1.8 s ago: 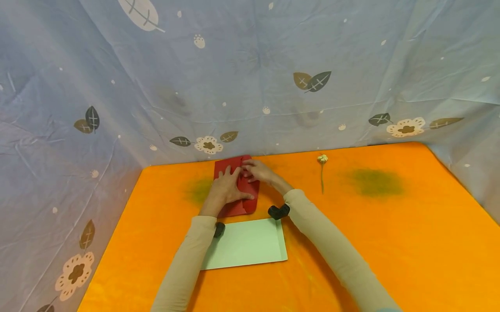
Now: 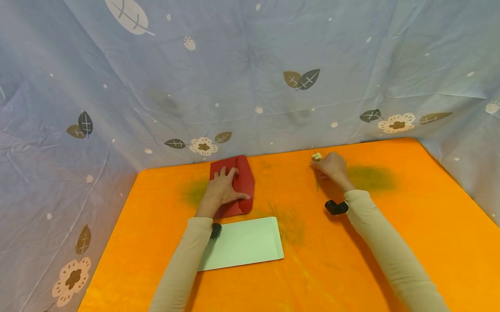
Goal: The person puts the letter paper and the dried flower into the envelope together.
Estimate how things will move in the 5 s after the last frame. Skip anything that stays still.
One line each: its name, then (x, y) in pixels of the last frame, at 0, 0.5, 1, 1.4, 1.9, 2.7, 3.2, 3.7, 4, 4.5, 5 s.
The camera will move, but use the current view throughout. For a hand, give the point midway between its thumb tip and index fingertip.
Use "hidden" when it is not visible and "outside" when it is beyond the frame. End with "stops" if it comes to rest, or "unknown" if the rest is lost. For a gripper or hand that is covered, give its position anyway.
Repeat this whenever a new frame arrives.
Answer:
small dried flower with pale yellow blossoms: hidden hidden (307, 161) (298, 160) (281, 162) (257, 170) (247, 167) (240, 172) (237, 172) (235, 168) (235, 169)

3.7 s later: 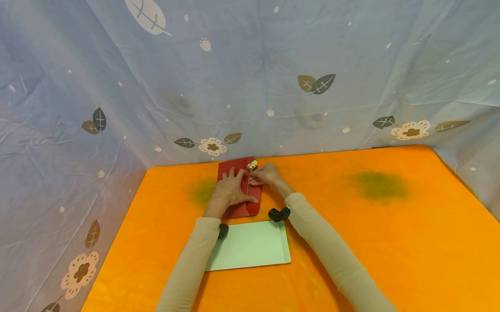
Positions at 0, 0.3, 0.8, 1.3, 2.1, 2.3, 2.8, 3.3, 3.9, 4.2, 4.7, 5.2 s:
right hand: (251, 175) (248, 176) (245, 178) (246, 178) (250, 163) (249, 164) (248, 174) (249, 179) (248, 177) stops

